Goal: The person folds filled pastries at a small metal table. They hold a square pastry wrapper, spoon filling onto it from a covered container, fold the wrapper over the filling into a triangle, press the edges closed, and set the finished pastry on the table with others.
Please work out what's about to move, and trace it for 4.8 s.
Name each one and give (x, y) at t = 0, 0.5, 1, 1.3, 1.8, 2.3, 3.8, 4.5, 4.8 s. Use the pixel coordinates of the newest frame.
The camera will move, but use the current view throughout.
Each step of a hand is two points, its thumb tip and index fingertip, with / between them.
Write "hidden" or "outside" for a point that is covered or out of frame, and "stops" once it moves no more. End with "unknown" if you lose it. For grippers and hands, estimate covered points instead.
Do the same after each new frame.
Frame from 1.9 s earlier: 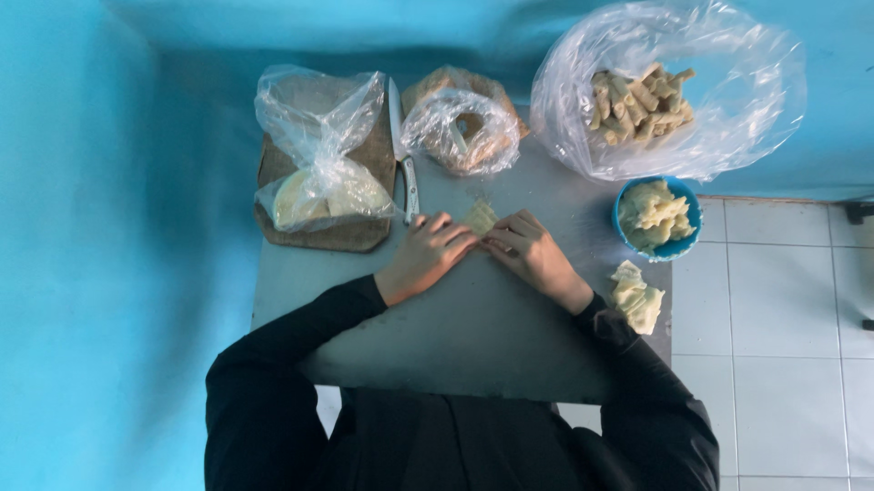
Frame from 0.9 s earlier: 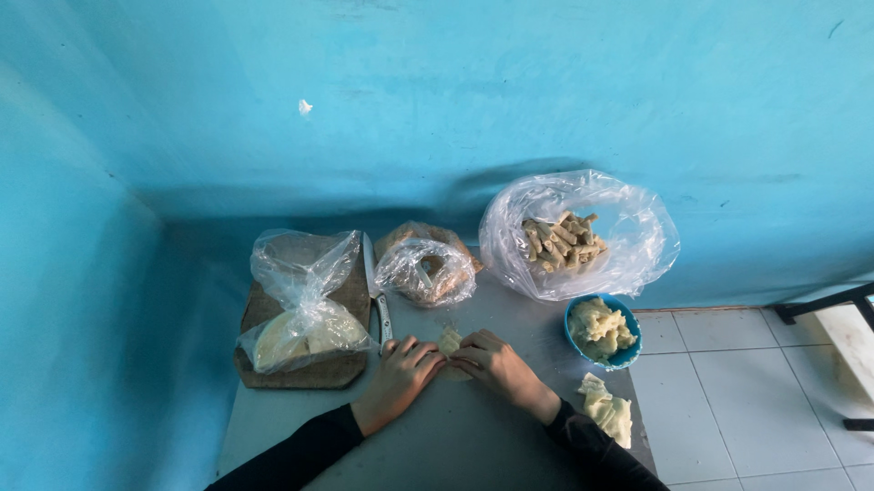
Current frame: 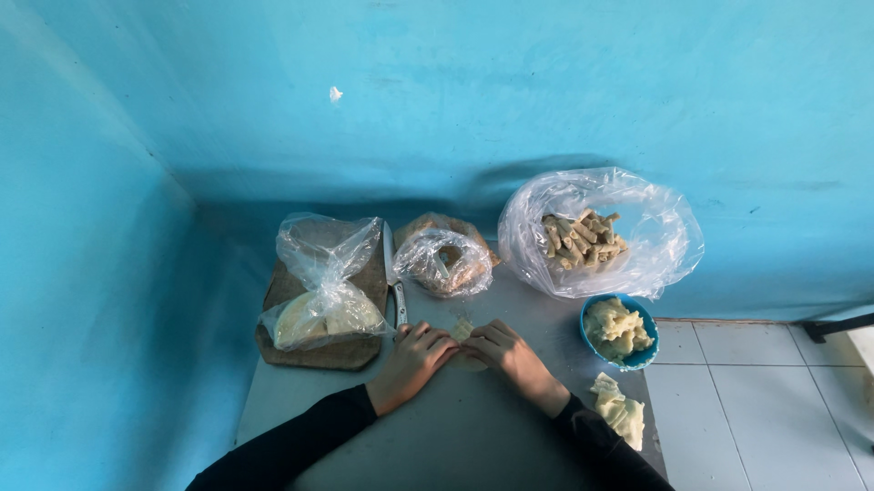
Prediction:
pale pastry wrapper: (463, 336) (461, 331) (460, 330) (458, 327) (460, 320) (515, 368) hidden hidden hidden
left hand: (452, 355)/(453, 344) (454, 348)/(452, 336) (452, 343)/(450, 334) (451, 341)/(449, 329) (451, 364)/(448, 346) (442, 372)/(446, 356) (454, 373)/(467, 361) (465, 372)/(473, 362) (464, 372)/(473, 363)
right hand: (475, 358)/(464, 344) (479, 347)/(465, 333) (473, 346)/(465, 330) (473, 345)/(463, 328) (461, 323)/(460, 313) (523, 368)/(518, 347) (468, 290)/(465, 272) (469, 263)/(470, 249) (468, 264)/(464, 248)

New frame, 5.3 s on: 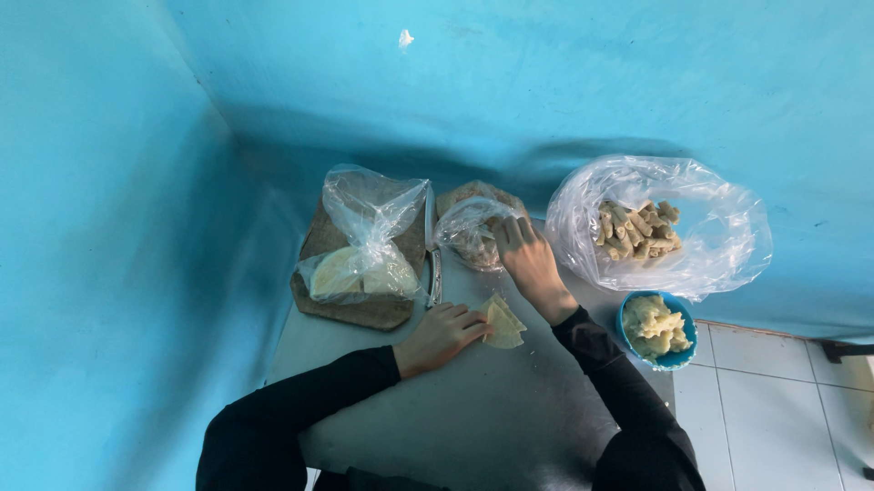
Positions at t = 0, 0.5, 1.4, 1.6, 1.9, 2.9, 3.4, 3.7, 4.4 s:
translucent plastic spoon: (489, 232) (486, 231) (512, 224) (510, 228) (511, 227) (517, 315) (506, 320) (507, 321) (511, 330)
left hand: (476, 338)/(487, 330) (476, 336)/(486, 330) (476, 336)/(483, 328) (479, 333)/(482, 324) (477, 328)/(481, 319) (472, 324)/(470, 316) stops
right hand: (516, 251)/(502, 224) (485, 237)/(486, 227) (537, 228)/(532, 221) (540, 233)/(534, 225) (541, 238)/(535, 229) (553, 326)/(545, 320) (544, 346)/(536, 332) (541, 349)/(539, 338) (548, 342)/(543, 332)

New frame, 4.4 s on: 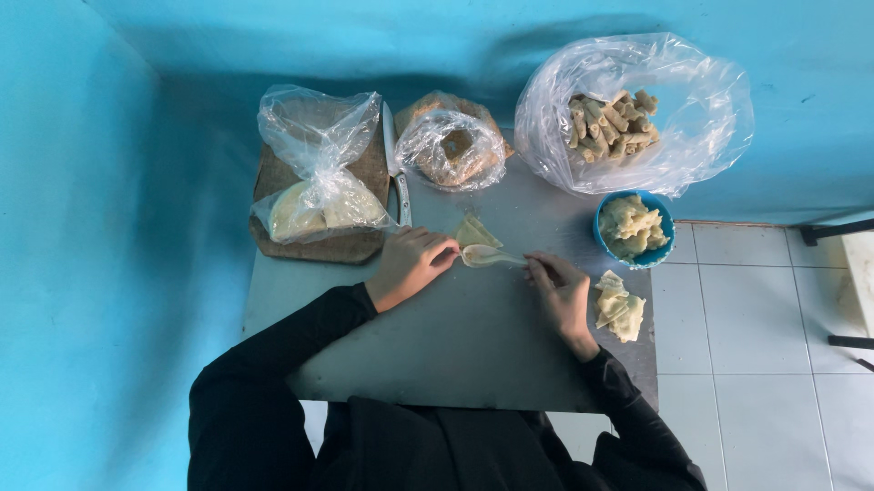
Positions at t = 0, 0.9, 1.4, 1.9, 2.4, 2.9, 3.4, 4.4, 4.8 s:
translucent plastic spoon: (494, 256) (467, 155) (457, 159) stops
left hand: (454, 255)/(453, 248) (456, 258)/(464, 243) (457, 264)/(466, 244) (449, 273)/(463, 259) (444, 276)/(459, 262) (445, 277)/(458, 263) (445, 276)/(460, 262) (459, 263)/(455, 253) (460, 263)/(459, 255)
right hand: (532, 264)/(527, 254) (487, 186)/(489, 164) (495, 269)/(495, 258) (497, 274)/(480, 252) (479, 268)/(480, 254) (493, 281)/(478, 264) (499, 285)/(472, 267) (485, 262)/(484, 251) (488, 269)/(480, 253)

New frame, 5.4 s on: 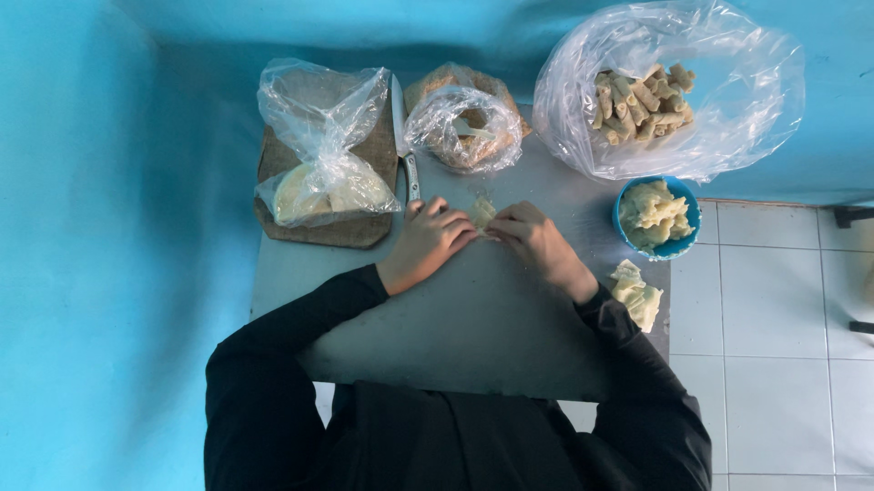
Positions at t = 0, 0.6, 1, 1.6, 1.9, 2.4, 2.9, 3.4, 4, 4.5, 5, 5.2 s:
pale pastry wrapper: (483, 220) (484, 222) (484, 224) (486, 225) (485, 226) (480, 223) (479, 221) (477, 217) (494, 213) (687, 106) hidden hidden
left hand: (472, 239)/(468, 230) (473, 242)/(472, 230) (475, 242)/(470, 232) (476, 237)/(470, 226) (478, 246)/(470, 231) (475, 232)/(469, 221) (472, 229)/(469, 219) (468, 227)/(469, 213) (466, 253)/(476, 238) (468, 257)/(477, 242) (474, 250)/(482, 238) (476, 246)/(483, 236)
right hand: (493, 238)/(491, 226) (498, 234)/(492, 223) (491, 241)/(495, 231) (496, 238)/(485, 224) (489, 241)/(490, 231) (488, 228)/(487, 218) (487, 237)/(483, 223) (495, 234)/(480, 214) (492, 217)/(496, 206) (681, 107)/(699, 93) (650, 107)/(673, 94) (585, 139)/(598, 130)

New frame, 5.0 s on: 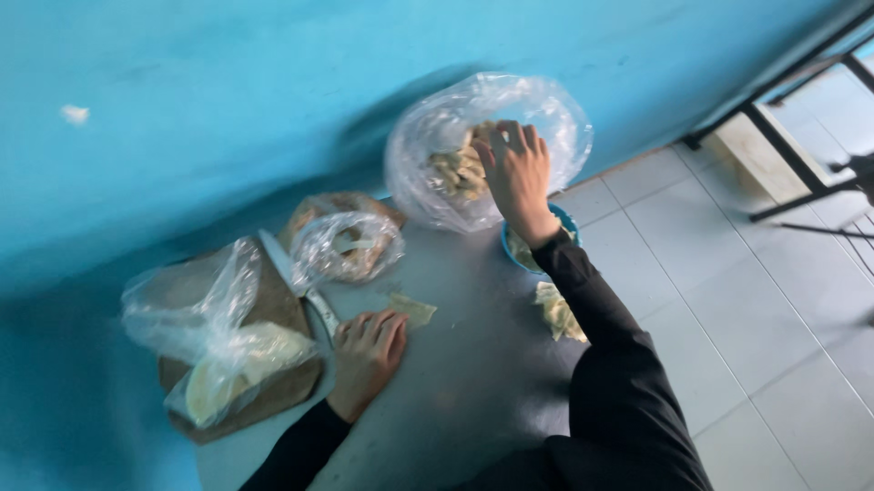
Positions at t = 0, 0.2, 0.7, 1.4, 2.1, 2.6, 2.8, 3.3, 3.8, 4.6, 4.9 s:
pale pastry wrapper: (412, 310) (412, 310) (412, 310) (412, 310) (412, 310) (412, 310) (412, 310) (412, 310) (395, 306) (387, 308) (386, 306)
translucent plastic spoon: (352, 243) (352, 243) (356, 229) (363, 222) (425, 279) (405, 286) (404, 285) (371, 223) (339, 252) stops
left hand: (401, 329)/(402, 315) (402, 324)/(403, 312) (390, 320)/(385, 302) (396, 309)/(394, 300) (389, 309)/(384, 305) (386, 304)/(381, 301) (386, 304)/(381, 300) (389, 306)/(384, 299) (398, 309)/(391, 295) (396, 330)/(397, 310) (398, 334)/(397, 313)
right hand: (474, 150)/(484, 134) (439, 196)/(444, 185) (373, 232)/(369, 218) (391, 208)/(382, 204) (463, 266)/(451, 262) (454, 281)/(438, 274) (455, 279)/(440, 272) (410, 217)/(400, 205) (431, 284)/(422, 269) (413, 310)/(402, 296) (418, 319)/(407, 306)

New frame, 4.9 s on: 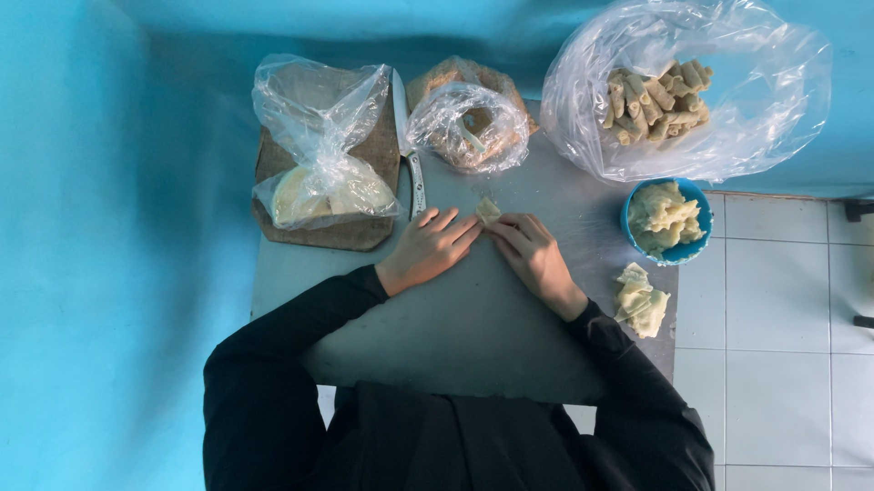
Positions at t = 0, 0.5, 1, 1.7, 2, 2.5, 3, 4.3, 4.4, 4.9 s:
left hand: (467, 244)/(477, 224) (465, 245)/(476, 223) (459, 242)/(473, 227) (476, 231)/(475, 223) (477, 222)/(476, 214) (474, 231)/(474, 220) (477, 220)/(471, 212) (481, 210)/(472, 208) (481, 207)/(473, 207) (478, 207)/(478, 203)
right hand: (495, 240)/(493, 223) (500, 248)/(493, 231) (515, 258)/(492, 237) (500, 223)/(503, 213) (500, 222)/(508, 210) (501, 227)/(501, 214) (497, 228)/(497, 216) (506, 209)/(518, 207) (506, 206)/(518, 200) (505, 221)/(495, 205)

